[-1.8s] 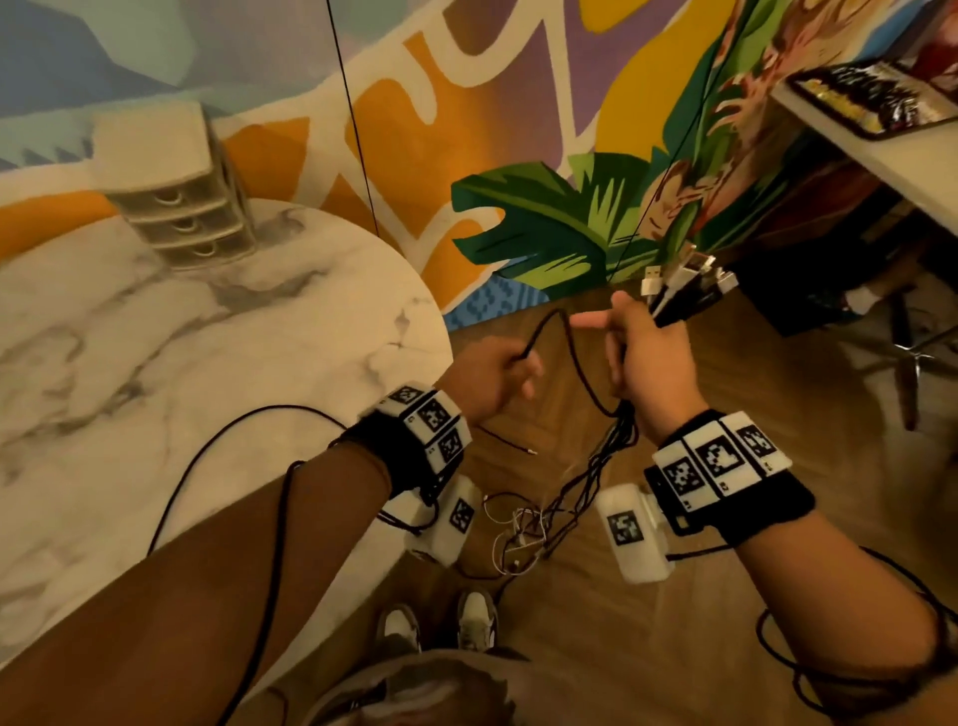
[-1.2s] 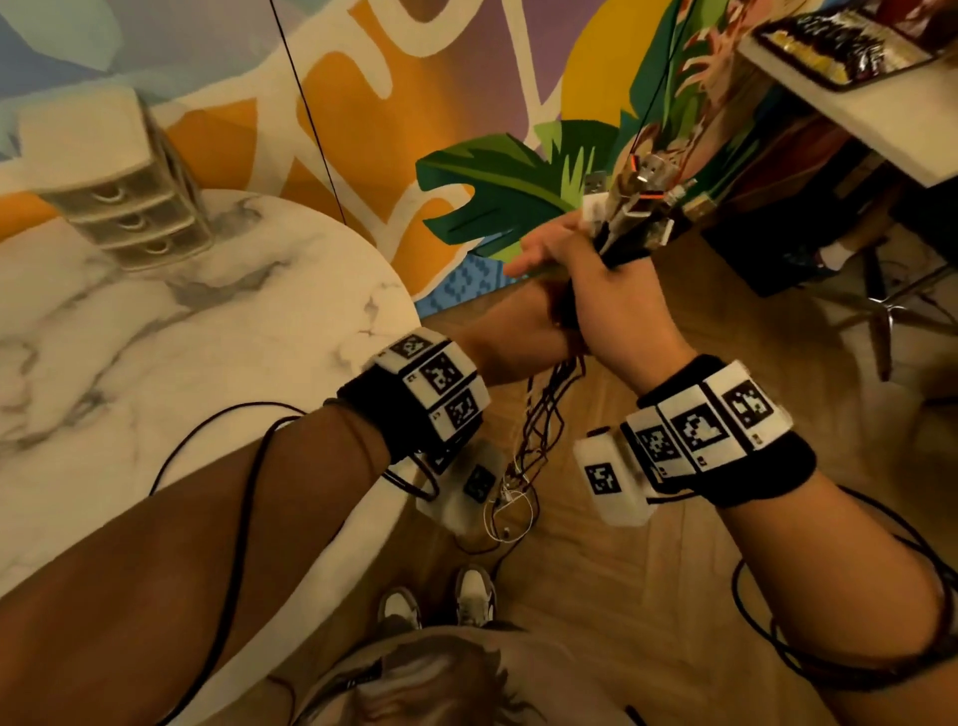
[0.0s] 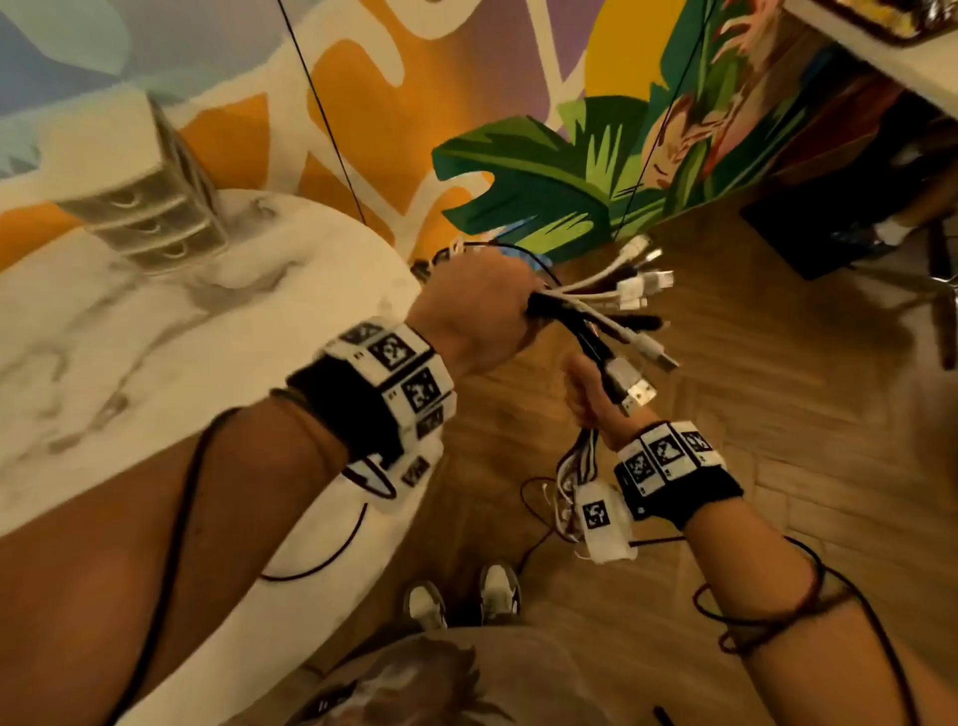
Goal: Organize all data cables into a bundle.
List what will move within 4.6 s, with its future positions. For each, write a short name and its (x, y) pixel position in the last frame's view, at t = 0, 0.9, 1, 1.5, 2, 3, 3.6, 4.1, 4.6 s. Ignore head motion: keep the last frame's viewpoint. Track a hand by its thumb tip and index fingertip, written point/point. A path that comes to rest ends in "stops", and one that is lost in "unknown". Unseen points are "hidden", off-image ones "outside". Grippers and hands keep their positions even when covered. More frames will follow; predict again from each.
bundle of black and white data cables: (584, 332) (532, 244) (529, 245) (529, 253) (537, 286) (539, 287) (530, 328) (537, 367) (485, 359)
left hand: (555, 296)/(522, 317) (544, 30)/(538, 79) (548, 50)/(549, 84) (553, 87)/(551, 75) (566, 228)/(573, 235) (582, 296)/(581, 309) (542, 361)/(518, 336) (478, 339)/(477, 334) (409, 315)/(412, 310)
right hand: (562, 350)/(574, 363) (564, 439)/(580, 463) (571, 434)/(591, 464) (591, 456)/(606, 463) (546, 326)/(535, 271) (566, 376)/(537, 342) (489, 306)/(465, 348) (502, 297)/(520, 323) (437, 364)/(438, 366)

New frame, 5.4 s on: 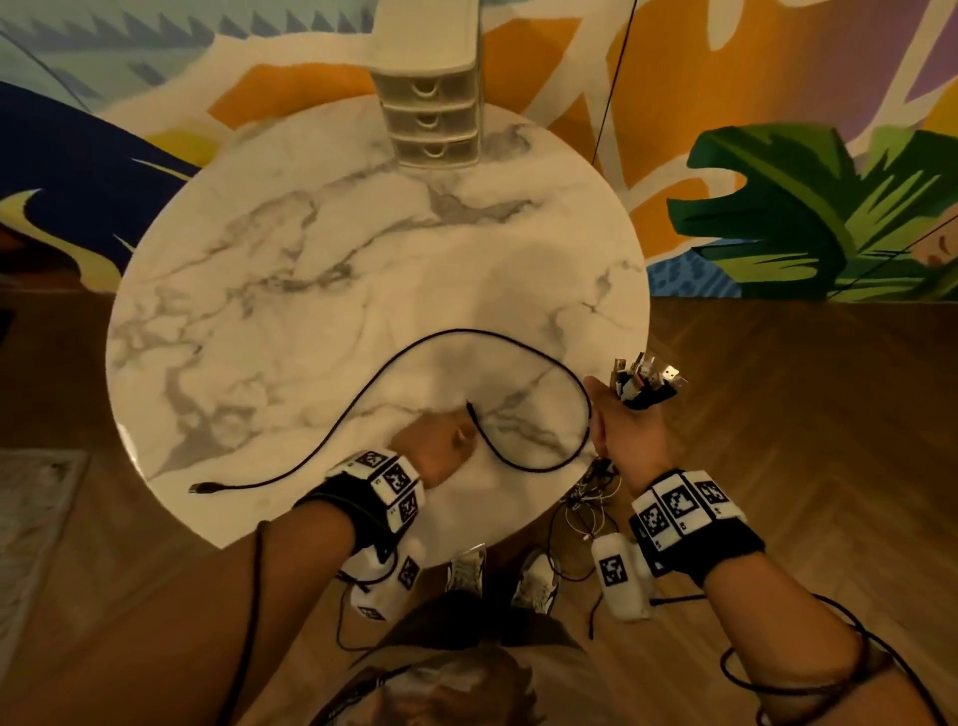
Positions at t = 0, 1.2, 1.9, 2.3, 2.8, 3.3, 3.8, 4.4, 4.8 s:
bundle of black and white data cables: (636, 397) (646, 370) (770, 401) (840, 425) (849, 399) (849, 310) (745, 381) outside outside
single black data cable: (434, 334) (508, 371) (664, 374) (678, 425) hidden hidden hidden hidden hidden
left hand: (471, 435)/(470, 434) (452, 361)/(455, 372) (714, 334)/(709, 333) (840, 349)/(815, 348) (814, 461)/(858, 402) (898, 369)/(845, 385) (904, 331)/(807, 314) outside outside
right hand: (593, 377)/(608, 415) (603, 360)/(591, 373) (709, 348)/(686, 380) (749, 376)/(769, 409) (799, 322)/(825, 355) (695, 434)/(697, 414) (732, 507)/(740, 540) (895, 419)/(919, 453) (846, 426)/(875, 455)

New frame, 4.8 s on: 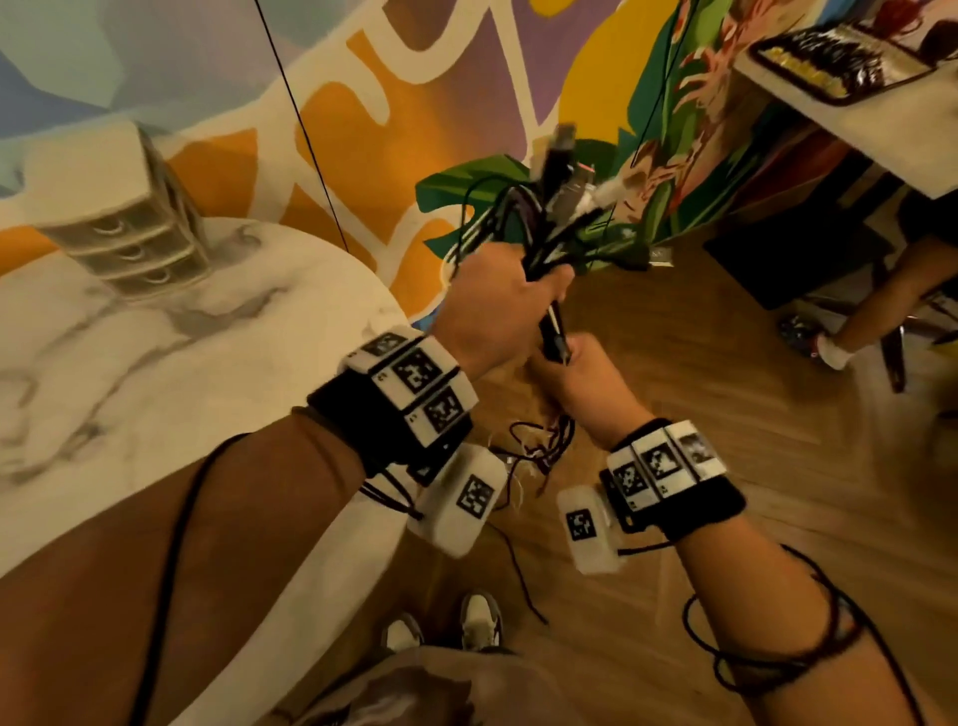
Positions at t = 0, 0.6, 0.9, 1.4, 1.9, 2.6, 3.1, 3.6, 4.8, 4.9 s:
bundle of black and white data cables: (546, 307) (506, 275) (492, 256) (497, 294) (525, 280) (510, 304) (476, 310) (465, 314) (454, 305) (447, 311)
left hand: (563, 262)/(551, 294) (497, 182)/(493, 215) (469, 140)/(467, 177) (508, 241)/(509, 267) (484, 272)/(472, 307) (546, 306)/(522, 338) (519, 314)/(516, 318) (505, 316)/(510, 317) (493, 318)/(486, 311) (443, 341)/(461, 320)
right hand: (524, 371)/(538, 384) (550, 450)/(572, 466) (569, 428)/(580, 452) (551, 417)/(551, 369) (539, 324)/(559, 359) (484, 415)/(483, 400) (515, 268)/(484, 268) (438, 211)/(409, 194) (422, 211)/(404, 232) (402, 224)/(367, 232)

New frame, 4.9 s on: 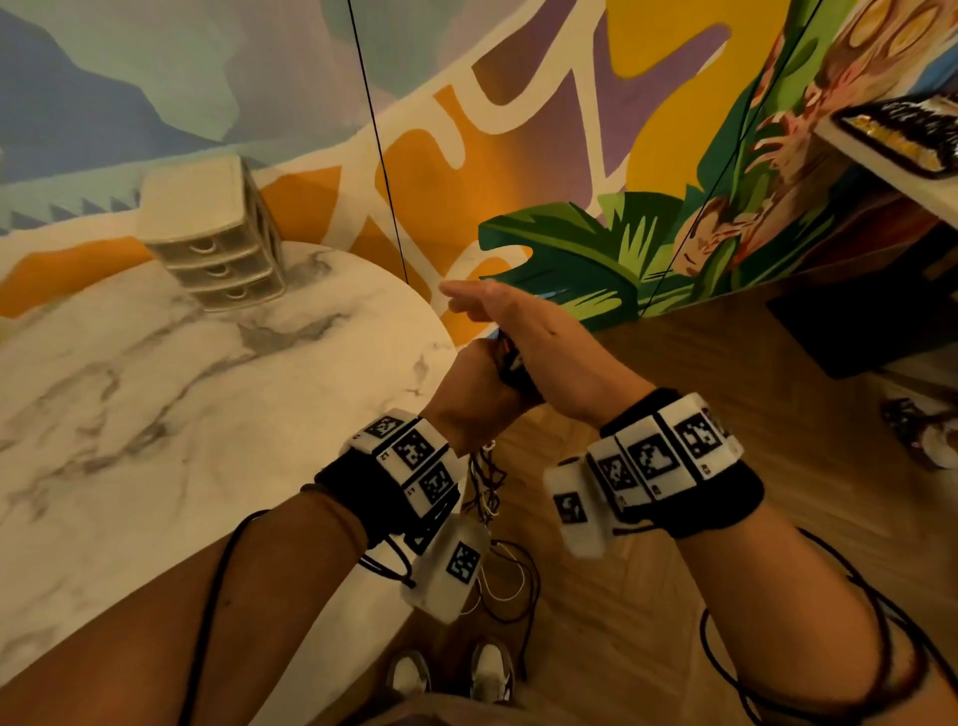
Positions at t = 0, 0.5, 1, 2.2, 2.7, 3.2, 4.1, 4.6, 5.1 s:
bundle of black and white data cables: (509, 367) (500, 371) (504, 376) (496, 373) (501, 351) (500, 287) (455, 361) (477, 369) (488, 412)
left hand: (502, 397)/(521, 376) (536, 383)/(534, 381) (526, 395)/(529, 394) (546, 369)/(536, 377) (536, 369)/(540, 357) (551, 278)/(517, 321) (373, 196)/(366, 261) (432, 437)/(442, 429) (531, 418)/(527, 425)
right hand: (483, 288)/(444, 288) (475, 284)/(446, 289) (502, 355)/(494, 348) (463, 272)/(448, 291) (568, 276)/(513, 263) (490, 382)/(485, 390) (517, 405)/(513, 454) (508, 370)/(531, 423) (477, 480)/(520, 467)

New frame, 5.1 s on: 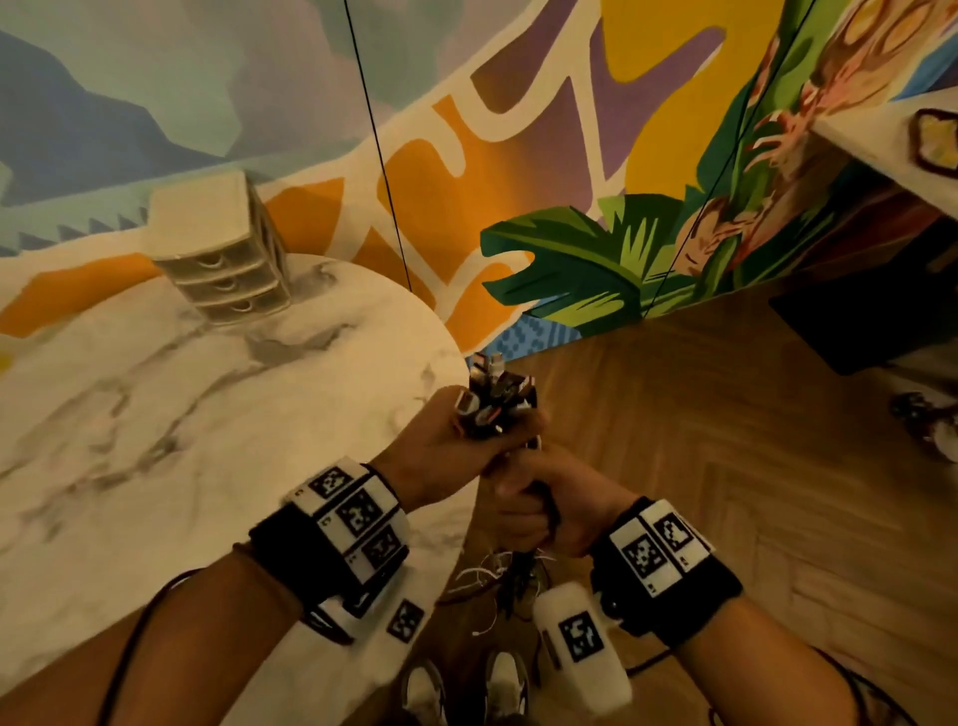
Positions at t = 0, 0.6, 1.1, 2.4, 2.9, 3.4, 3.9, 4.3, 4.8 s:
bundle of black and white data cables: (501, 419) (519, 404) (491, 390) (487, 388) (462, 367) (455, 370) (435, 332) (435, 331) (443, 349)
left hand: (545, 424)/(541, 431) (546, 396)/(542, 398) (553, 384)/(560, 393) (504, 332)/(501, 367) (450, 310)/(462, 332) (493, 338)/(474, 375) (419, 308)/(397, 354) (413, 289)/(400, 345) (419, 279)/(388, 332)
right hand: (493, 488)/(536, 473) (527, 426)/(520, 450) (493, 435)/(543, 443) (460, 463)/(485, 462) (466, 423)/(475, 396) (437, 438)/(489, 429) (401, 447)/(418, 458) (415, 449)/(449, 445) (533, 400)/(525, 401)

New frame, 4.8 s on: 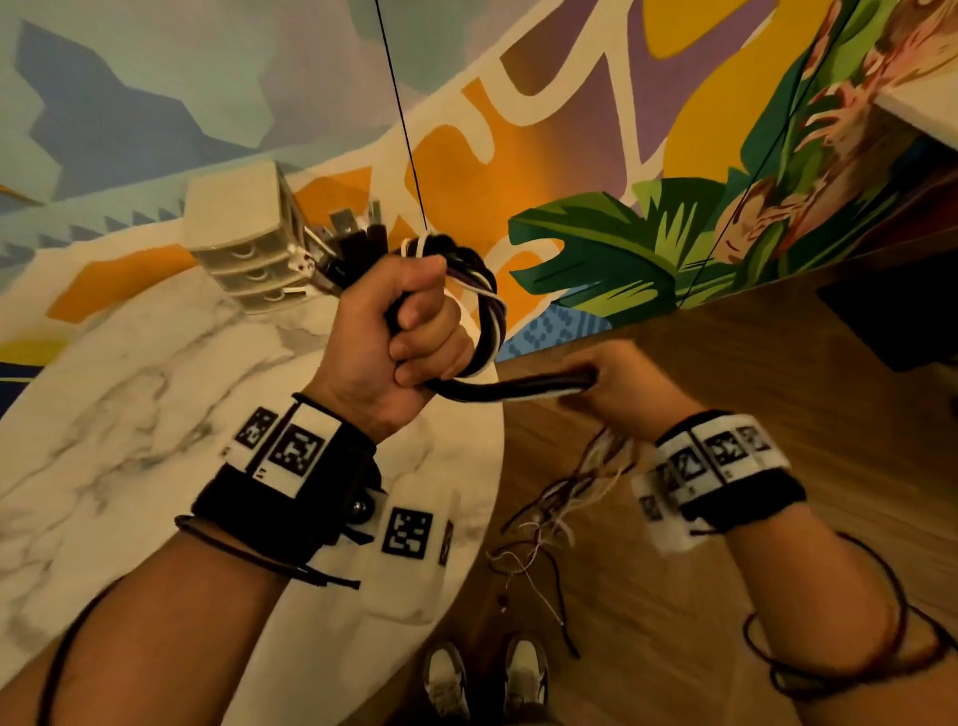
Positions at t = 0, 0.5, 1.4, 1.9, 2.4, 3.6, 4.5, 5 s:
bundle of black and white data cables: (464, 344) (505, 409) (450, 387) (464, 393) (447, 385) (462, 453) (489, 463) (430, 420)
left hand: (439, 273)/(407, 329) (513, 315)/(496, 361) (367, 284)/(384, 323) (410, 281)/(428, 326) (378, 287)/(402, 326) (419, 492)/(427, 490) (487, 489)/(474, 474) (442, 326)/(441, 376)
right hand: (558, 396)/(549, 397) (544, 489)/(551, 476) (499, 445)/(512, 476) (475, 454)/(509, 404) (470, 409)/(470, 419) (505, 463)/(532, 505) (499, 491)/(500, 471) (523, 486)/(527, 490)

